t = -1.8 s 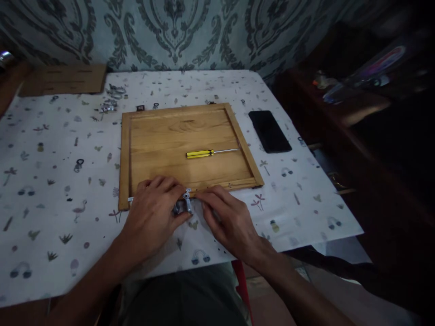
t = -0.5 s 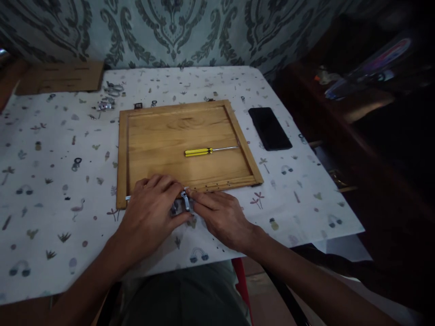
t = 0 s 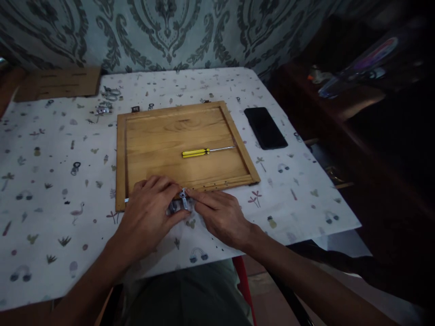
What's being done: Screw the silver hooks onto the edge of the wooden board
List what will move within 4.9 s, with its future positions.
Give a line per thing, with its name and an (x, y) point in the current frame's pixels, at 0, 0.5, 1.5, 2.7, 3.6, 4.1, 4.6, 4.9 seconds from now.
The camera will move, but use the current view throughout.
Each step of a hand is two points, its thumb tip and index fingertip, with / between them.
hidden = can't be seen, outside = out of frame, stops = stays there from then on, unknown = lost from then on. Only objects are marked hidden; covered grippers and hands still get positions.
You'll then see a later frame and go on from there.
left hand: (188, 209)/(182, 195) (189, 210)/(182, 195) (188, 211)/(182, 195) (162, 194)/(156, 177) (86, 137)/(79, 131) (92, 130)/(85, 123) (90, 126)/(81, 119) (90, 127)/(83, 121)
right hand: (200, 204)/(196, 212) (202, 203)/(195, 211) (201, 204)/(188, 203) stops

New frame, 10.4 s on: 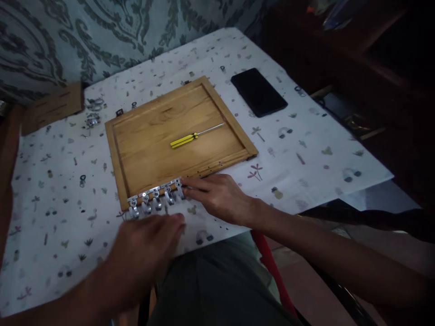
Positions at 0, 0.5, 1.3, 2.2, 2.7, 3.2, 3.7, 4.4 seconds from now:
left hand: (179, 223)/(182, 211) (182, 223)/(175, 197) (187, 224)/(189, 210) (188, 214)/(193, 204) (187, 216)/(191, 215) (187, 221)/(192, 218) (167, 194)/(171, 191) (176, 183)/(180, 187)

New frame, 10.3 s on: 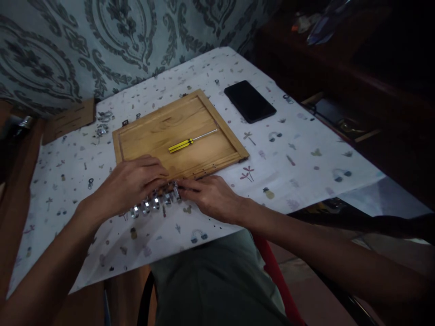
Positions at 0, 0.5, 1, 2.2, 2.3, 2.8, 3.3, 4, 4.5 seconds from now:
left hand: (167, 179)/(167, 179) (98, 175)/(101, 173) (99, 173)/(99, 174) unknown

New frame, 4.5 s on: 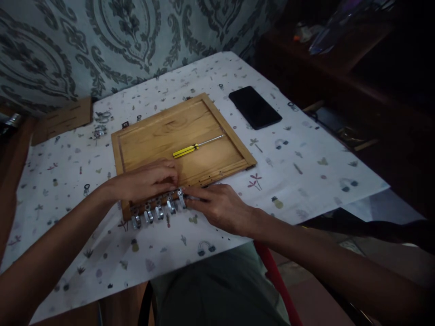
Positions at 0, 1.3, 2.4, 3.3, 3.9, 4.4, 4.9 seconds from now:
left hand: (178, 184)/(172, 190) (181, 185)/(174, 190) (178, 182)/(180, 183) (164, 201)/(182, 195) (166, 202)/(183, 197) (167, 200)/(183, 199) (173, 207)/(171, 194)

